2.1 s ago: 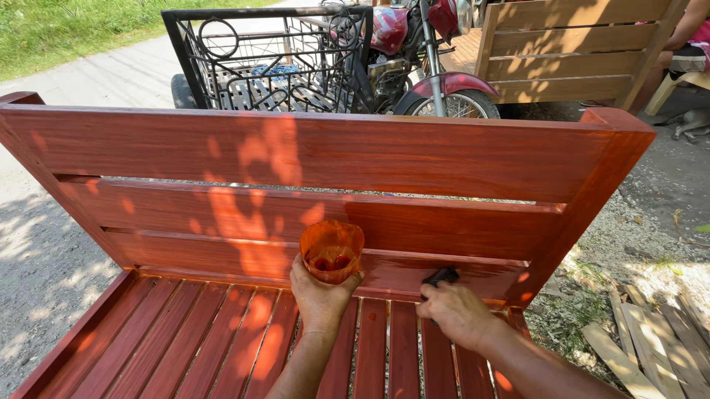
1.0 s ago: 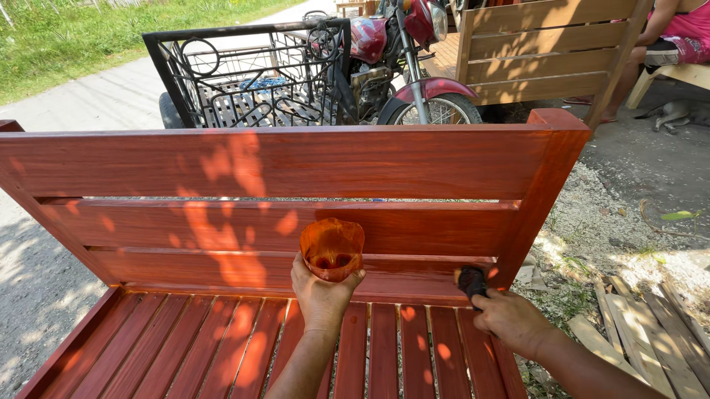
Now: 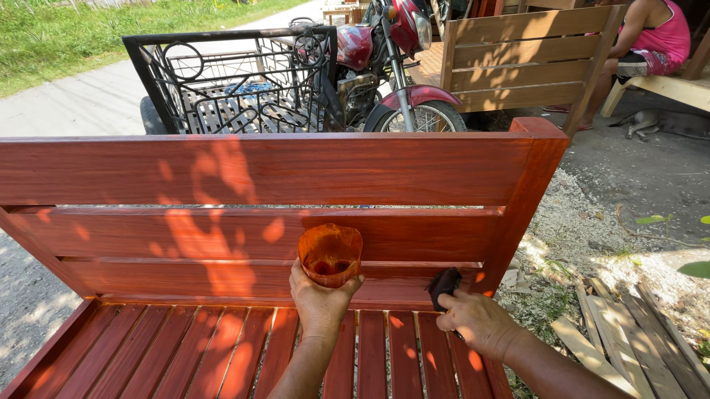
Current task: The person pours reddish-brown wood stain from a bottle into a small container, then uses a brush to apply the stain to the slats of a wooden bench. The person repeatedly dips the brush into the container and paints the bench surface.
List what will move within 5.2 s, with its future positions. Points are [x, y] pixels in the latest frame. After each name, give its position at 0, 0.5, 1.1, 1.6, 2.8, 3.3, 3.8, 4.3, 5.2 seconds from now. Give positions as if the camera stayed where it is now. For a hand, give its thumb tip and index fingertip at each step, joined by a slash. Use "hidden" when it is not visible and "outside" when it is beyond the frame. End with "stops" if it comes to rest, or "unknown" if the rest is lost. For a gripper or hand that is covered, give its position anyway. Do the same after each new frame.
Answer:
orange plastic stain cup: [330, 255] [302, 258] [281, 262] [238, 276] [227, 286] [227, 282] [244, 276] [288, 259] [259, 270]
black paintbrush with yellow band: [445, 292] [410, 273] [453, 256] [291, 245] [291, 238] [346, 240] [351, 250] [493, 249] [357, 244]
left hand: [362, 277]/[304, 253] [335, 278]/[278, 259] [316, 277]/[264, 266] [278, 287]/[219, 283] [265, 293]/[202, 295] [265, 291]/[205, 290] [283, 283]/[225, 282] [324, 272]/[265, 265] [297, 281]/[243, 276]
right hand: [461, 325]/[450, 327] [417, 300]/[411, 305] [455, 291]/[442, 293] [315, 291]/[306, 298] [292, 283]/[288, 290] [340, 296]/[340, 298] [375, 299]/[376, 303] [506, 294]/[507, 298] [373, 296]/[377, 299]

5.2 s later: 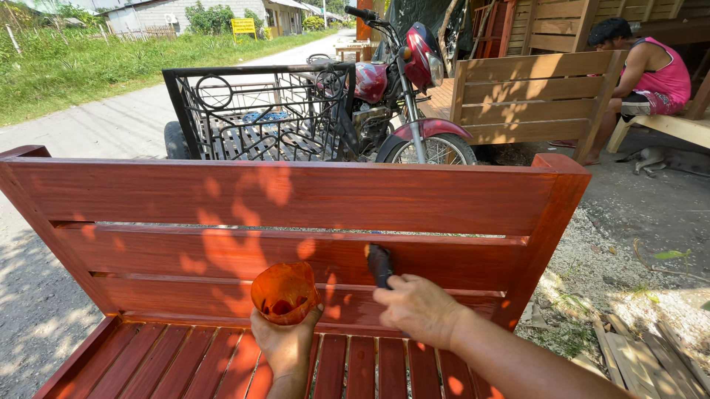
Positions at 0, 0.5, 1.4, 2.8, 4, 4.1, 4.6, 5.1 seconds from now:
orange plastic stain cup: [284, 293] [319, 284] [266, 294] [329, 282] [334, 284] [335, 284] [325, 286] [328, 283]
black paintbrush with yellow band: [382, 269] [525, 283] [366, 288] [524, 288] [517, 257] [503, 254] [512, 254] [516, 250]
left hand: [320, 305]/[268, 298] [354, 299]/[302, 286] [303, 305]/[248, 301] [364, 298]/[309, 285] [368, 301]/[317, 286] [370, 300]/[315, 286] [361, 302]/[307, 288] [363, 300]/[314, 284]
right hand: [398, 322]/[401, 326] [545, 326]/[548, 329] [381, 335]/[382, 341] [533, 312]/[535, 321] [525, 292]/[517, 279] [508, 287]/[498, 269] [503, 287]/[501, 273] [515, 279]/[510, 262]

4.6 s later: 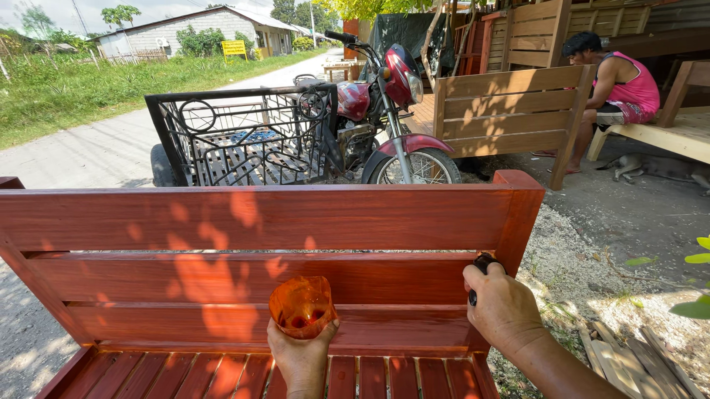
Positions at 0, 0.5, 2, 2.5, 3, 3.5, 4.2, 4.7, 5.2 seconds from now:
orange plastic stain cup: [302, 306] [305, 303] [254, 319] [267, 317] [249, 324] [286, 321] [257, 326] [289, 319] [299, 317]
black paintbrush with yellow band: [481, 268] [485, 264] [343, 261] [413, 262] [360, 314] [469, 339] [343, 330] [465, 334] [449, 327]
left hand: [338, 322]/[284, 309] [339, 319]/[291, 305] [290, 329]/[238, 324] [302, 328]/[249, 323] [287, 335]/[232, 332] [320, 332]/[267, 324] [292, 335]/[241, 329] [322, 332]/[270, 322] [334, 330]/[284, 317]
right hand: [474, 301]/[472, 287] [485, 292]/[480, 276] [359, 272]/[350, 270] [421, 272]/[418, 267] [384, 345]/[374, 342] [491, 366]/[469, 356] [362, 372]/[357, 379] [491, 364]/[484, 369] [465, 356]/[461, 361]

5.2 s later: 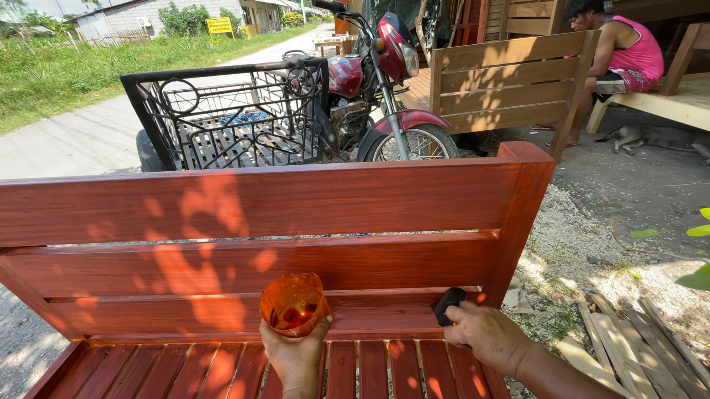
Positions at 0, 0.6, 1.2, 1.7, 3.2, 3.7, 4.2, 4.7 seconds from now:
orange plastic stain cup: [293, 304] [298, 301] [313, 294] [294, 298] [359, 255] [347, 259] [339, 265] [323, 275]
black paintbrush with yellow band: [449, 308] [446, 304] [444, 289] [429, 281] [576, 161] [546, 156] [537, 155] [447, 173]
left hand: [330, 315]/[278, 304] [335, 315]/[278, 306] [349, 309]/[299, 293] [330, 311]/[272, 303] [396, 278]/[328, 256] [385, 282]/[320, 261] [377, 283]/[314, 262] [362, 290]/[304, 269]
right hand: [466, 336]/[462, 342] [467, 334]/[459, 337] [467, 316]/[457, 319] [437, 306]/[436, 313] [596, 188]/[592, 179] [572, 167]/[563, 163] [557, 165]/[553, 160] [432, 212]/[430, 206]

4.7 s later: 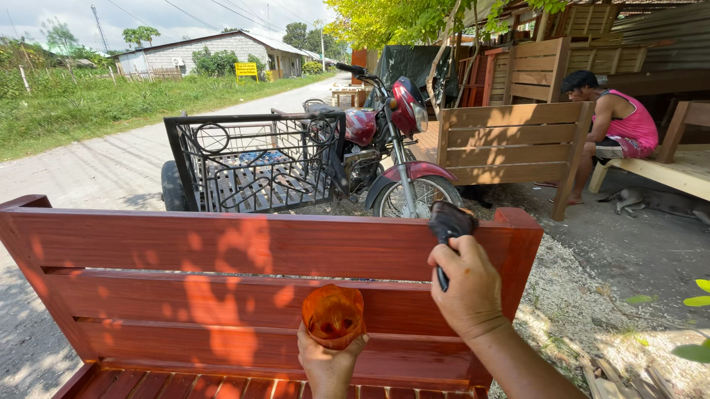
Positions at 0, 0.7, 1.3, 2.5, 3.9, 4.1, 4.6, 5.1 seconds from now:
orange plastic stain cup: [333, 316] [290, 329] [309, 323] [362, 359] [385, 377] [379, 371] [359, 379] [341, 377]
black paintbrush with yellow band: [449, 234] [408, 255] [525, 285] [373, 366] [402, 356] [409, 361] [401, 366] [410, 360]
left hand: [368, 333]/[315, 309] [323, 348]/[265, 331] [344, 342]/[291, 320] [391, 390]/[341, 336] outside/[362, 359] outside/[349, 350] outside/[339, 361] outside/[317, 369]
right hand: [436, 266]/[434, 262] [423, 268]/[427, 266] [520, 296]/[528, 305] [378, 373]/[379, 364] [412, 370]/[407, 351] [421, 369]/[420, 362] [416, 372]/[420, 361] [445, 371]/[443, 366]

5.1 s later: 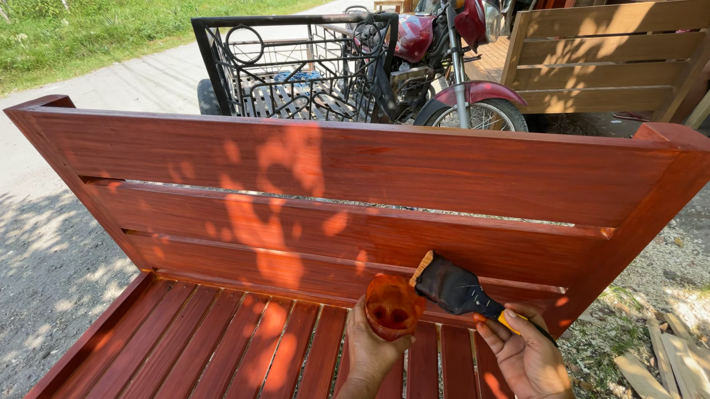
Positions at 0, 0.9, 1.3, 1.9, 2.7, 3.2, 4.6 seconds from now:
orange plastic stain cup: [393, 306] [336, 310] [354, 310] [360, 303] [310, 302] [348, 300] [298, 305]
black paintbrush with yellow band: [470, 297] [419, 292] [506, 306] [532, 304] [385, 301] [499, 316] [362, 308]
left hand: [416, 339]/[366, 295] [364, 332]/[313, 313] [380, 334]/[329, 311] [387, 328]/[331, 303] [342, 319]/[285, 305] [380, 320]/[340, 295] [333, 313]/[282, 301]
right hand: [512, 312]/[510, 307] [433, 309]/[431, 306] [524, 326]/[525, 320] [548, 323]/[542, 321] [396, 316]/[392, 317] [517, 336]/[510, 334] [366, 331]/[365, 331]

